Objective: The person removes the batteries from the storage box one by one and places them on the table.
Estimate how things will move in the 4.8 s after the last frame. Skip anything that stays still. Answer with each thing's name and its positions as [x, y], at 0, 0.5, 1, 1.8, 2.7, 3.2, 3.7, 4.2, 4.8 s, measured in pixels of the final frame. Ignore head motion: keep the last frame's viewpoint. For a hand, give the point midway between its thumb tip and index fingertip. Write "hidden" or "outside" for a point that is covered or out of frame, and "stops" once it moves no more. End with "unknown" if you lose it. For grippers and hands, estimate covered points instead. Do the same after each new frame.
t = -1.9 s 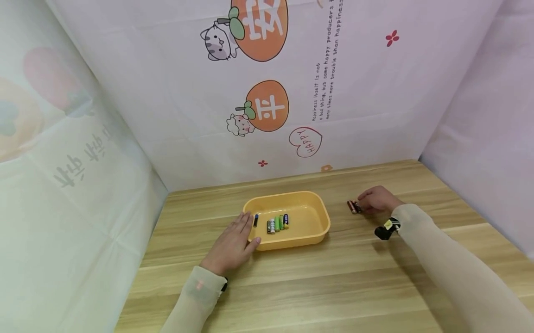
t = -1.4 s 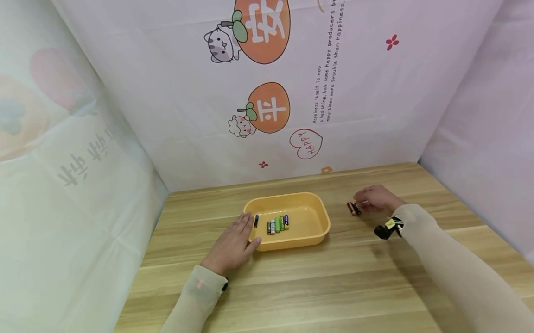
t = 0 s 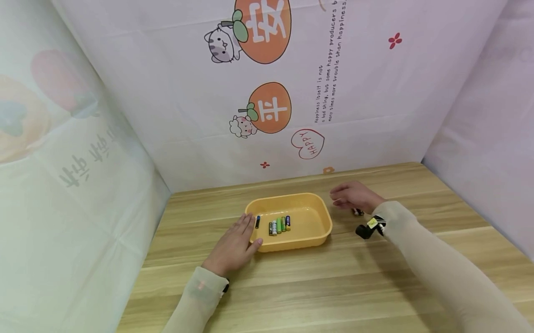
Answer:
right hand: [336, 194] [328, 192] [318, 194] [305, 199] [296, 207] [295, 214] [292, 216] [289, 222] [293, 224]

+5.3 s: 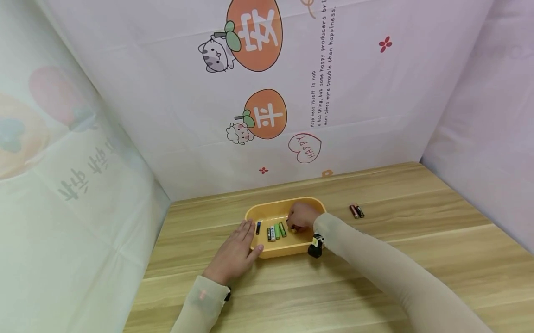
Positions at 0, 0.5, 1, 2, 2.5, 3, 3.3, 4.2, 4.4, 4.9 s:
purple and yellow battery: [291, 227] [290, 225] [290, 223] [297, 217] [304, 213] [312, 204] [313, 204] [315, 207] [316, 206] [321, 206]
right hand: [295, 226] [291, 223] [292, 222] [300, 215] [307, 211] [315, 202] [316, 203] [317, 205] [318, 204] [323, 203]

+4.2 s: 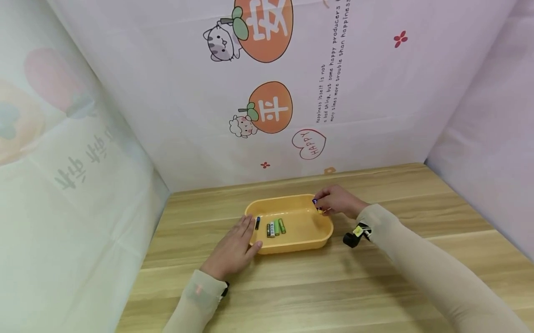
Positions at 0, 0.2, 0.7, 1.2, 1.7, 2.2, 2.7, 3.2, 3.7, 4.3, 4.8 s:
purple and yellow battery: [317, 205] [318, 205] [324, 205] [326, 205] [330, 206] [332, 206] [338, 206] [348, 203] [357, 201] [362, 202] [364, 203]
right hand: [320, 203] [321, 203] [326, 202] [328, 203] [331, 203] [334, 203] [340, 202] [350, 199] [359, 196] [364, 198] [366, 199]

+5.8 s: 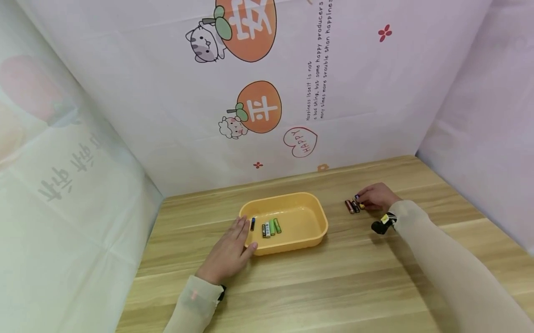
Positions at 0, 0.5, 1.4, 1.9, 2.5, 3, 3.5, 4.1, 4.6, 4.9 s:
right hand: [361, 197] [362, 199] [361, 200] [366, 198] [363, 193] [350, 185] [339, 183] [327, 186] [319, 189] [315, 191]

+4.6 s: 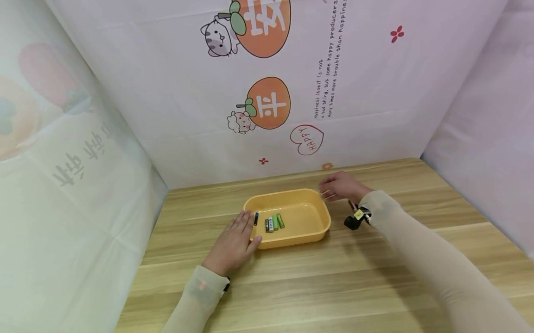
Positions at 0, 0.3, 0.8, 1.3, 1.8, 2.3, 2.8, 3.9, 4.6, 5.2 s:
right hand: [325, 187] [320, 189] [313, 192] [305, 195] [294, 202] [290, 206] [285, 208] [283, 216] [286, 221] [287, 217]

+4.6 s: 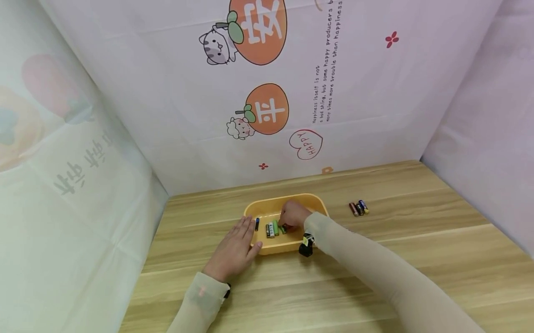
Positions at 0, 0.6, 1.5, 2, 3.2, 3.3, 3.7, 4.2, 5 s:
green battery: [281, 228] [283, 225] [288, 220] [289, 216] [301, 206] [304, 205] [312, 202] [320, 199] [335, 195]
right hand: [286, 225] [287, 221] [288, 214] [290, 210] [302, 200] [305, 199] [313, 196] [321, 192] [335, 188]

